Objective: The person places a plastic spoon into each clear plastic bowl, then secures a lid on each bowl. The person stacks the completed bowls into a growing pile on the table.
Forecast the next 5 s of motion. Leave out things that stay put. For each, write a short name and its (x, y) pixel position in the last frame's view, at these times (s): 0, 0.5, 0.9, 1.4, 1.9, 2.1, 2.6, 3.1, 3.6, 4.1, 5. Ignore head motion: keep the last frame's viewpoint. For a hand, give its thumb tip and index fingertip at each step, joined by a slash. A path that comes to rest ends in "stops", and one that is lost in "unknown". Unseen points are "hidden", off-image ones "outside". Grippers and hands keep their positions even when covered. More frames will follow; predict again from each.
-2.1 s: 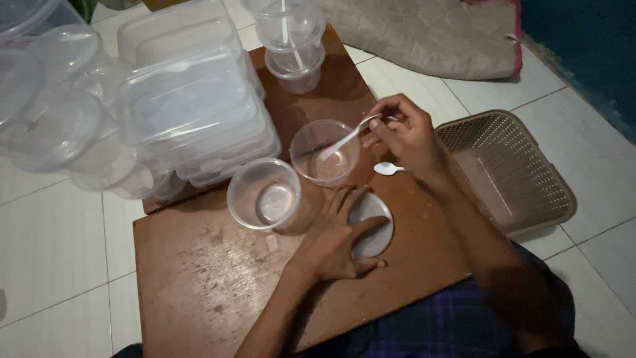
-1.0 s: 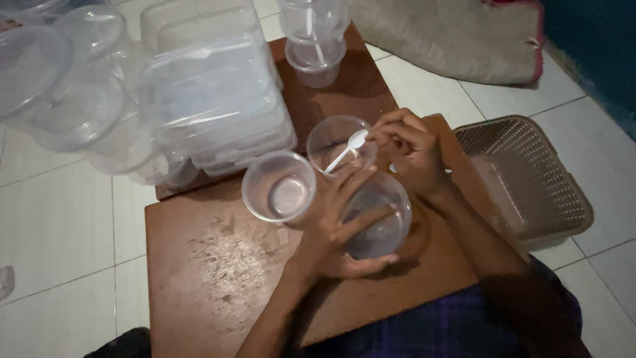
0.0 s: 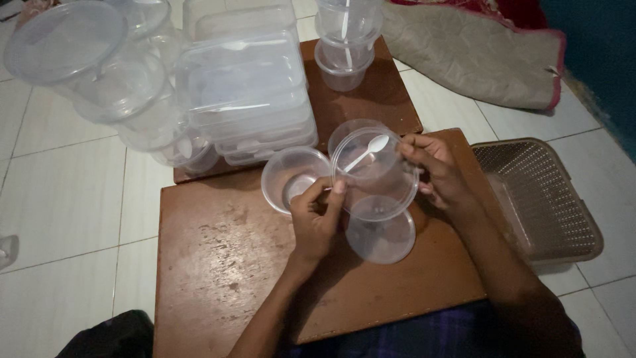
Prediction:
white plastic spoon: (367, 153) (367, 153) (367, 153) (367, 153) (367, 153) (367, 153) (367, 153) (365, 157) (368, 157) (375, 164) (366, 177)
clear plastic bowl: (362, 151) (362, 151) (362, 151) (362, 151) (362, 151) (362, 151) (366, 150) (366, 157) (369, 159) (371, 158) (372, 164)
round clear plastic lid: (376, 174) (382, 171) (360, 160) (377, 122) (369, 144) (364, 147) (364, 147) (365, 156) (368, 158) (369, 155) (377, 165)
clear plastic bowl: (297, 181) (297, 181) (297, 181) (296, 180) (278, 183) (268, 182) stops
left hand: (342, 187)/(351, 187) (342, 194)/(342, 171) (329, 180)/(332, 163) (342, 193)/(322, 160) (312, 207)/(304, 166) (306, 202)/(293, 169) (362, 188)/(353, 184) (352, 181)/(338, 183) (346, 178)/(341, 185) (345, 179)/(346, 179) (348, 180)/(345, 170)
right hand: (407, 148)/(403, 157) (423, 168)/(392, 146) (411, 167)/(385, 129) (407, 128)/(410, 102) (394, 138)/(394, 117) (391, 139)/(389, 121) (391, 141)/(389, 120) (389, 149)/(387, 125) (390, 150)/(387, 124) (394, 147)/(391, 128) (411, 136)/(394, 137)

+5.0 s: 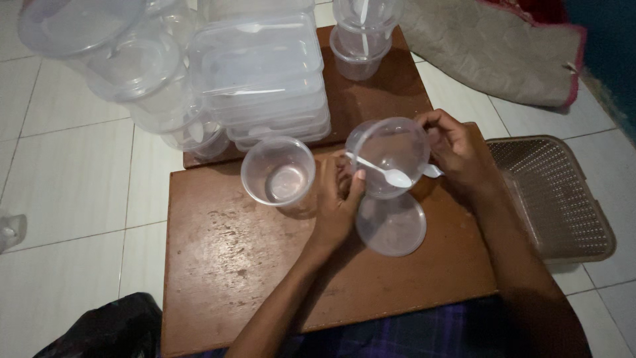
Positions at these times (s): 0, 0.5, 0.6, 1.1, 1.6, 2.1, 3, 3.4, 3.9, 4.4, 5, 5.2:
white plastic spoon: (380, 170) (372, 182) (372, 181) (374, 185) (384, 161) (385, 179) (381, 176) (379, 177) (379, 178) (377, 178) (372, 177) (370, 176)
clear plastic bowl: (385, 157) (383, 174) (384, 173) (384, 178) (391, 154) (389, 169) (389, 170) (385, 178) (383, 177) (380, 182) (380, 184) (379, 176)
round clear plastic lid: (392, 158) (390, 187) (391, 185) (390, 192) (398, 159) (392, 177) (392, 177) (390, 186) (388, 186) stops
left hand: (362, 172)/(357, 162) (365, 181)/(353, 159) (368, 183)/(354, 160) (374, 184)/(363, 165) (370, 179)/(355, 154) (358, 175)/(354, 151) (355, 174)/(362, 148) (363, 177)/(374, 153) (365, 178)/(374, 153) (368, 179)/(376, 156) (370, 180)/(372, 155) (360, 183)/(348, 144)
right hand: (429, 129)/(410, 130) (382, 185)/(375, 147) (396, 175)/(377, 148) (394, 176)/(379, 153) (437, 125)/(407, 117) (423, 143)/(389, 134) (430, 140)/(391, 127) (416, 158)/(381, 145) (411, 156)/(381, 145) (398, 171)/(375, 145) (405, 167)/(375, 150) (412, 162)/(381, 137)

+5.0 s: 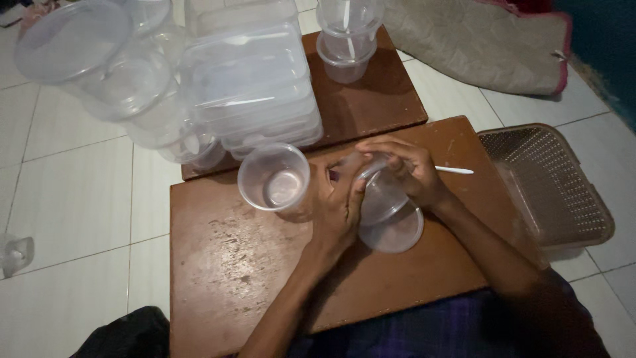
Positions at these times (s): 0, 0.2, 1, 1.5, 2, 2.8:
white plastic spoon: (362, 177) (360, 177) (360, 175) (360, 182) (361, 171) (376, 181)
clear plastic bowl: (372, 184) (369, 176) (373, 167) (374, 181) (377, 166) (376, 181)
round clear plastic lid: (380, 192) (376, 188) (376, 177) (378, 193) (382, 175) (380, 192)
left hand: (361, 180)/(362, 156) (349, 185)/(337, 146) (339, 192)/(332, 143) (356, 189)/(349, 150) (344, 190)/(339, 142) (356, 186)/(354, 149)
right hand: (393, 165)/(364, 150) (399, 160)/(369, 138) (415, 143)/(376, 131) (402, 165)/(365, 149) (432, 142)/(387, 125) (395, 164)/(371, 141)

